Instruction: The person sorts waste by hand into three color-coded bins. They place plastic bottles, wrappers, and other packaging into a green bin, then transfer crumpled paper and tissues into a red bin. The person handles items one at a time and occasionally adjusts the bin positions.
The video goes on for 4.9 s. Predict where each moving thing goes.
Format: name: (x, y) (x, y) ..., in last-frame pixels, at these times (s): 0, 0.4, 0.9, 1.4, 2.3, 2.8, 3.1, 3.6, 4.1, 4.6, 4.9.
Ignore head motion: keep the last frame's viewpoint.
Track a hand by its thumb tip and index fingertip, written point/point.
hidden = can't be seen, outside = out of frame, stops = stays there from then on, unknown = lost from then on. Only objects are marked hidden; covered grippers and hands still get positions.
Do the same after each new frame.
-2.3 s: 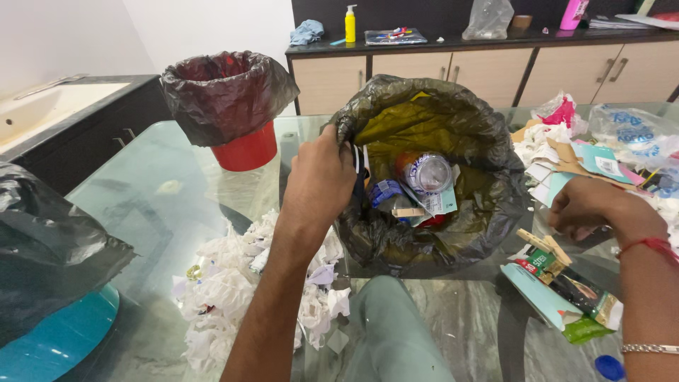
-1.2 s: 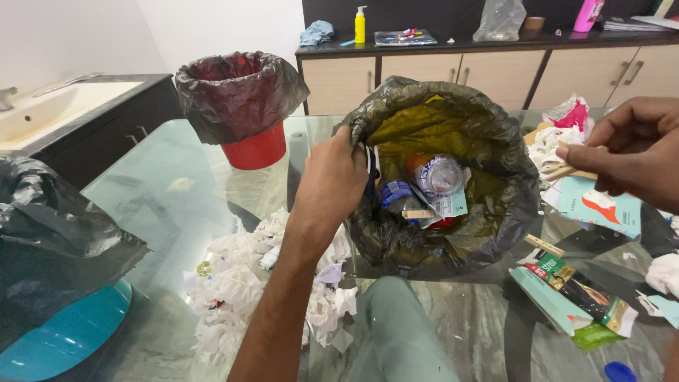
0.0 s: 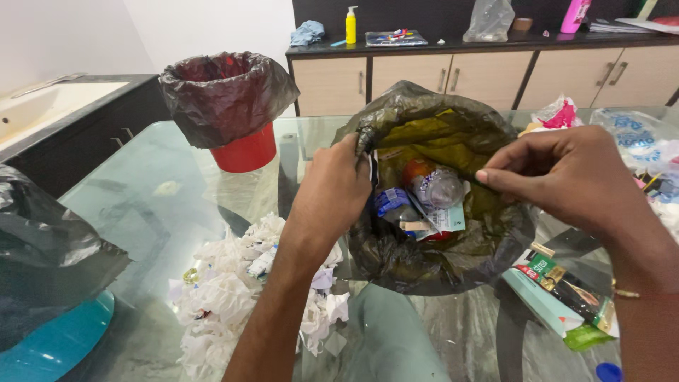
small wooden stick: (542, 249) (542, 249) (544, 254) (554, 183) (418, 207) (395, 181) (382, 166) stops
black and green wrapper: (569, 291) (569, 291) (569, 291) (569, 291) (569, 291) (569, 291) (569, 291) (568, 292) (570, 281) (571, 270) (589, 230)
right hand: (492, 179)/(497, 174) (559, 221)/(561, 216) (530, 248)/(535, 240) (552, 196)/(560, 182) (425, 199)/(443, 185) (464, 193)/(471, 188) (534, 233)/(542, 221) (545, 277)/(539, 248) (542, 260)/(552, 237) (544, 251)/(559, 234) (575, 203)/(573, 193)

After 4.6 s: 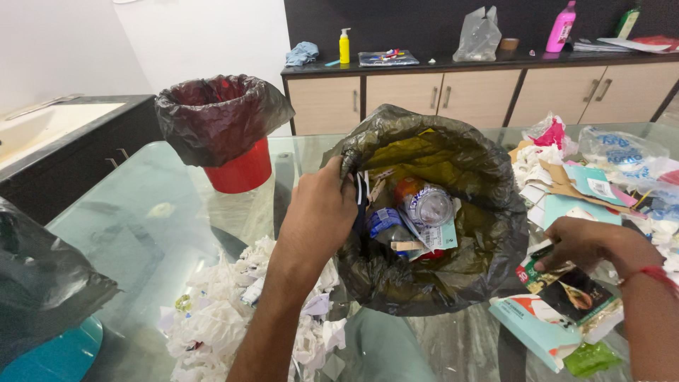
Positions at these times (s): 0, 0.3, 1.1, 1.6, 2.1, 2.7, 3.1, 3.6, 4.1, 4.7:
yellow bin with black liner: (426, 209) (428, 207) (430, 210) (432, 212) (427, 209) (427, 205) (425, 203) (427, 204) (426, 203) (439, 220)
black and green wrapper: (569, 289) (585, 248) (477, 221) (442, 191) (416, 169) stops
light teal cardboard package: (534, 330) (534, 330) (534, 330) (534, 330) (534, 330) (524, 320) (525, 309) (556, 293) (578, 248) (438, 217)
left hand: (348, 177)/(347, 174) (349, 175)/(349, 171) (356, 180)/(352, 171) (357, 180)/(352, 176) (346, 174)/(344, 171) (342, 175)/(340, 173) (341, 177)/(339, 171) (344, 177)/(343, 174) (346, 178)/(345, 173) (373, 194)/(371, 188)
right hand: (541, 270)/(555, 252) (569, 221)/(567, 211) (496, 194)/(483, 185) (480, 208)/(471, 200) (542, 271)/(548, 255) (512, 293)/(512, 278) (494, 304)/(510, 293) (523, 263)/(525, 252) (585, 220)/(565, 203) (442, 210)/(457, 192)

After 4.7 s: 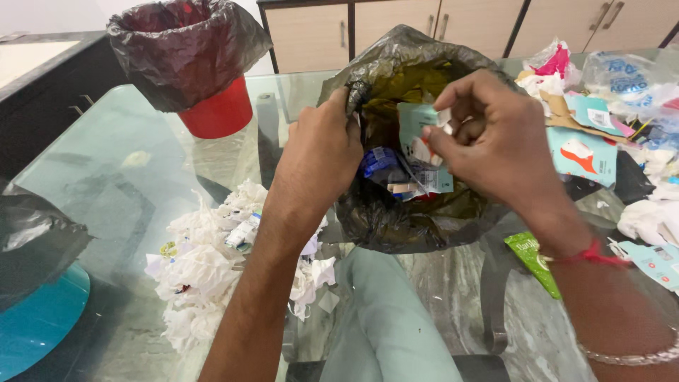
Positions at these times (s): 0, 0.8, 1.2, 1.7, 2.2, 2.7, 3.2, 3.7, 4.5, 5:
yellow bin with black liner: (424, 142) (438, 160) (432, 156) (416, 137) (418, 137) (416, 139) (419, 138) (424, 143) (423, 136) (421, 147)
light teal cardboard package: (422, 136) (385, 128) (368, 125) stops
green wipes packet: (534, 262) (534, 262) (534, 262) (534, 262) (533, 235) (527, 227) (533, 219) (619, 111) (396, 130) (370, 161)
left hand: (353, 115)/(350, 110) (380, 148)/(377, 121) (364, 146)/(364, 117) (327, 119)/(332, 117) (332, 119)/(336, 111) (331, 119)/(336, 113) (331, 120)/(335, 114) (329, 120)/(330, 110) (333, 122)/(336, 112) (338, 127)/(338, 103)
right hand: (429, 131)/(445, 110) (411, 165)/(401, 142) (437, 146)/(442, 134) (538, 207)/(554, 187) (522, 213)/(538, 195) (527, 222)/(527, 196) (523, 216)/(533, 197) (575, 123)/(588, 110) (424, 150)/(423, 107) (373, 191)/(361, 162)

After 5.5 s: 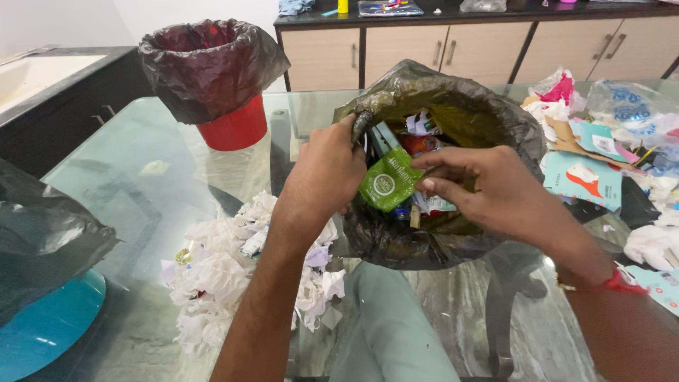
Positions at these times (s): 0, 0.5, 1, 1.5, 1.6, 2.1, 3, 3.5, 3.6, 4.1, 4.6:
yellow bin with black liner: (440, 167) (442, 176) (445, 174) (437, 172) (437, 171) (440, 169) (418, 146) (416, 160) (418, 160) (414, 160) (409, 156)
blue bottle cap: (593, 339) (593, 339) (579, 316) (516, 210) (509, 193) (387, 213) hidden hidden hidden hidden hidden
left hand: (359, 148)/(357, 124) (361, 153)/(365, 134) (364, 155)/(365, 134) (364, 153)/(367, 134) (362, 151)/(369, 140) (360, 133)/(356, 151) (323, 116)/(314, 135) (332, 107)/(320, 142) (337, 92)/(300, 101) (353, 110)/(308, 95) (367, 172)/(346, 131)
right hand: (426, 185)/(414, 165) (564, 292)/(572, 266) (581, 336)/(569, 322) (518, 228)/(513, 208) (506, 212)/(501, 193) (472, 171)/(472, 131) (504, 119)/(502, 109) (507, 102)/(500, 112) (516, 94)/(496, 119) (518, 111)/(515, 100) (518, 110)/(503, 96)

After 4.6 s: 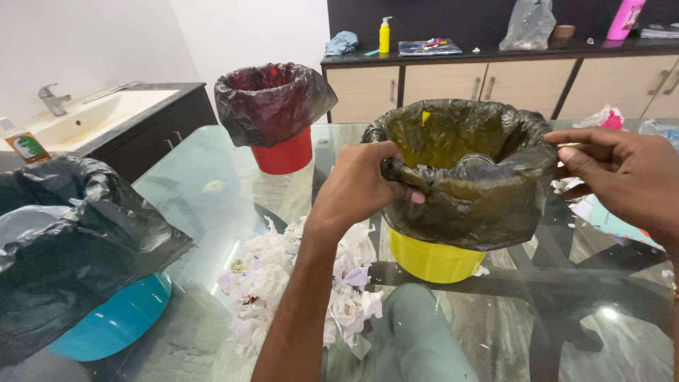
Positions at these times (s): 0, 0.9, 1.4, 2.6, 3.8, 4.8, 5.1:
yellow bin with black liner: (458, 188) (234, 115) (188, 168) (182, 168) stops
red bin with black liner: (275, 116) (275, 116) (275, 116) (275, 116) (330, 117) (394, 133) (446, 133)
left hand: (420, 200)/(402, 164) (228, 134)/(201, 127) (196, 160)/(164, 158) (254, 168)/(228, 147) (340, 149)/(330, 146) (342, 157)/(342, 159) (337, 155)/(337, 158)
right hand: (566, 151)/(551, 137) (531, 158)/(546, 138) (517, 165)/(531, 146) (495, 199)/(504, 187) (366, 140)/(361, 102) (423, 152)/(417, 143) (468, 167)/(459, 151)

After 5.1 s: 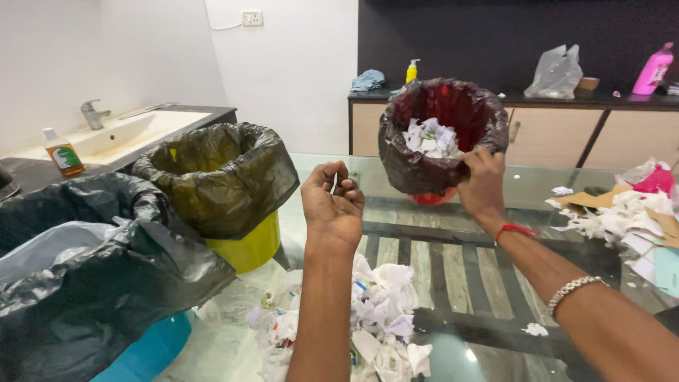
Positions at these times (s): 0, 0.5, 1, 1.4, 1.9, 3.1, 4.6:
red bin with black liner: (442, 140) (471, 124) (442, 155) (442, 163) (459, 177) (472, 215) (466, 210)
left hand: (333, 163)/(333, 166) (336, 146)/(336, 151) (357, 136)/(319, 122) (364, 155)/(349, 133) (383, 186)/(370, 142) (384, 215)/(386, 187) (391, 208)/(386, 211)
right hand: (465, 176)/(457, 159) (518, 172)/(515, 160) (546, 200)/(509, 185) (549, 201)/(513, 187) (577, 196)/(521, 183) (436, 221)/(411, 200) (427, 233)/(416, 190)

